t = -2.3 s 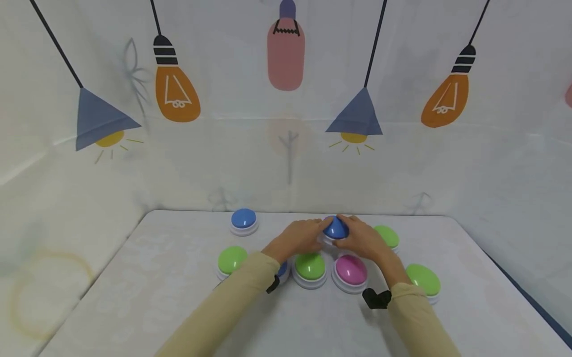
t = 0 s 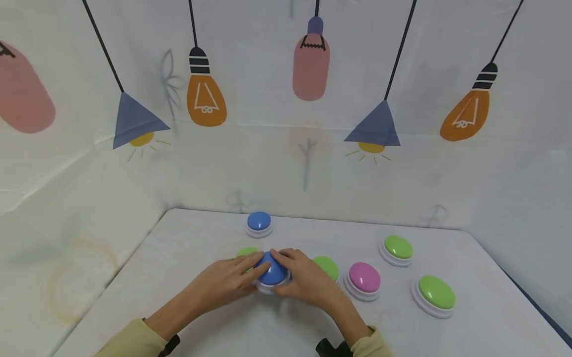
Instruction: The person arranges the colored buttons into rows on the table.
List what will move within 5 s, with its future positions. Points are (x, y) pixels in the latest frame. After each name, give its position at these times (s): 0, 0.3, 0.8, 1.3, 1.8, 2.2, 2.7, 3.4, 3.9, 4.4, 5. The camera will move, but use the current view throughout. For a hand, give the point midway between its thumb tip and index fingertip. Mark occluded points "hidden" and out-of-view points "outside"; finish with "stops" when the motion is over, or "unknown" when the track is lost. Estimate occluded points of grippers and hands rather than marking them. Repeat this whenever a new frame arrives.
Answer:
blue button with white base: (273, 272) (259, 280) (246, 297) (238, 304) stops
left hand: (261, 281) (248, 290) (235, 306) (230, 314) (225, 313) (226, 313) (225, 315) (245, 299) (308, 272) (361, 244) (383, 241)
right hand: (271, 273) (258, 283) (244, 297) (238, 306) (236, 306) (235, 305) (236, 305) (265, 280) (324, 238) (374, 221) (397, 233)

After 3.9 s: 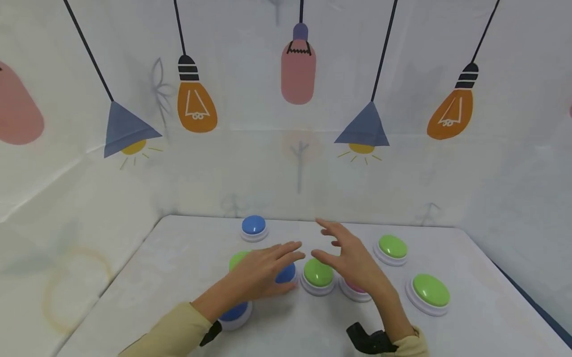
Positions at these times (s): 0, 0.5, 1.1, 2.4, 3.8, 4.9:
green button with white base: (392, 249) (392, 249) (392, 249) (389, 247) (351, 232) (297, 251)
left hand: (300, 273) (353, 244) (375, 240) (387, 258) (342, 239) (290, 263)
right hand: (315, 238) (364, 220) (389, 232) (391, 247) (349, 232) (294, 253)

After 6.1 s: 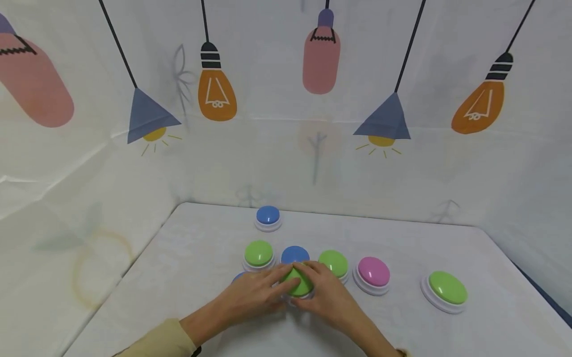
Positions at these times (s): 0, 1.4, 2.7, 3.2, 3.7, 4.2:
green button with white base: (299, 284) (290, 304) (297, 293) stops
left hand: (293, 299) (286, 323) (338, 285) (399, 279) (430, 277) (441, 290)
right hand: (294, 286) (285, 306) (359, 269) (431, 263) (456, 278) (456, 288)

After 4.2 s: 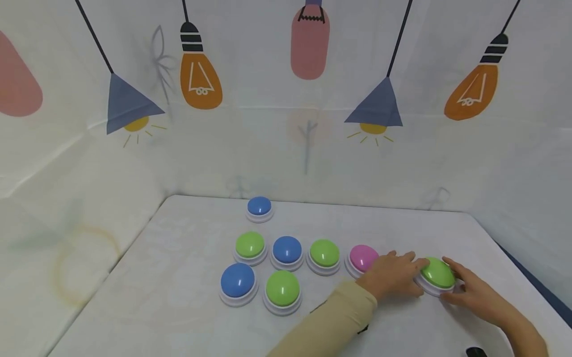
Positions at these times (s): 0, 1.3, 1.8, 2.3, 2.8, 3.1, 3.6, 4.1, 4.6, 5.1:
green button with white base: (436, 276) (436, 269) (425, 262) (402, 261) (380, 264) (365, 268) (342, 279) (328, 294) stops
left hand: (431, 281) (430, 281) (416, 271) (394, 266) (372, 270) (358, 276) (336, 289) (323, 302) stops
right hand: (446, 279) (443, 271) (431, 264) (407, 262) (384, 265) (367, 270) (344, 281) (328, 297) stops

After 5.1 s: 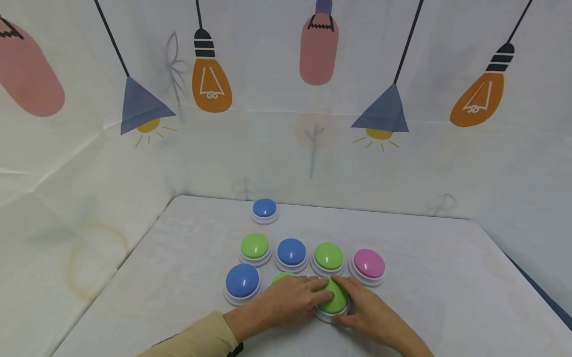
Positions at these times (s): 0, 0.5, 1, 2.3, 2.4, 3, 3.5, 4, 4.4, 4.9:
blue button with white base: (265, 210) (265, 210) (265, 210) (265, 210) (265, 210) (264, 209) (265, 209) (264, 207) (266, 202) (273, 194)
left hand: (328, 307) (326, 306) (314, 283) (261, 208) (259, 209) (258, 213) (259, 213) (258, 211) (261, 204) (269, 196)
right hand: (333, 301) (333, 301) (338, 280) (288, 210) (283, 210) (269, 211) (270, 209) (270, 209) (271, 203) (278, 193)

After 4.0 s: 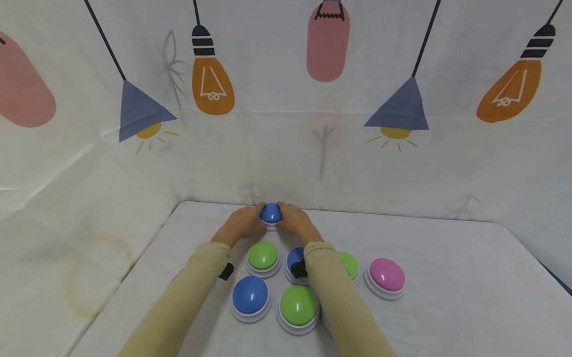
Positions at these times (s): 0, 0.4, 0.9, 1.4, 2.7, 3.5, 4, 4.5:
blue button with white base: (271, 215) (273, 210) (280, 201) (290, 196) (357, 239) (393, 289) (411, 316) (407, 335)
left hand: (265, 218) (267, 211) (276, 203) (283, 197) (346, 247) (385, 300) (407, 327) (408, 339)
right hand: (277, 216) (278, 210) (286, 199) (295, 193) (365, 240) (402, 289) (419, 316) (413, 334)

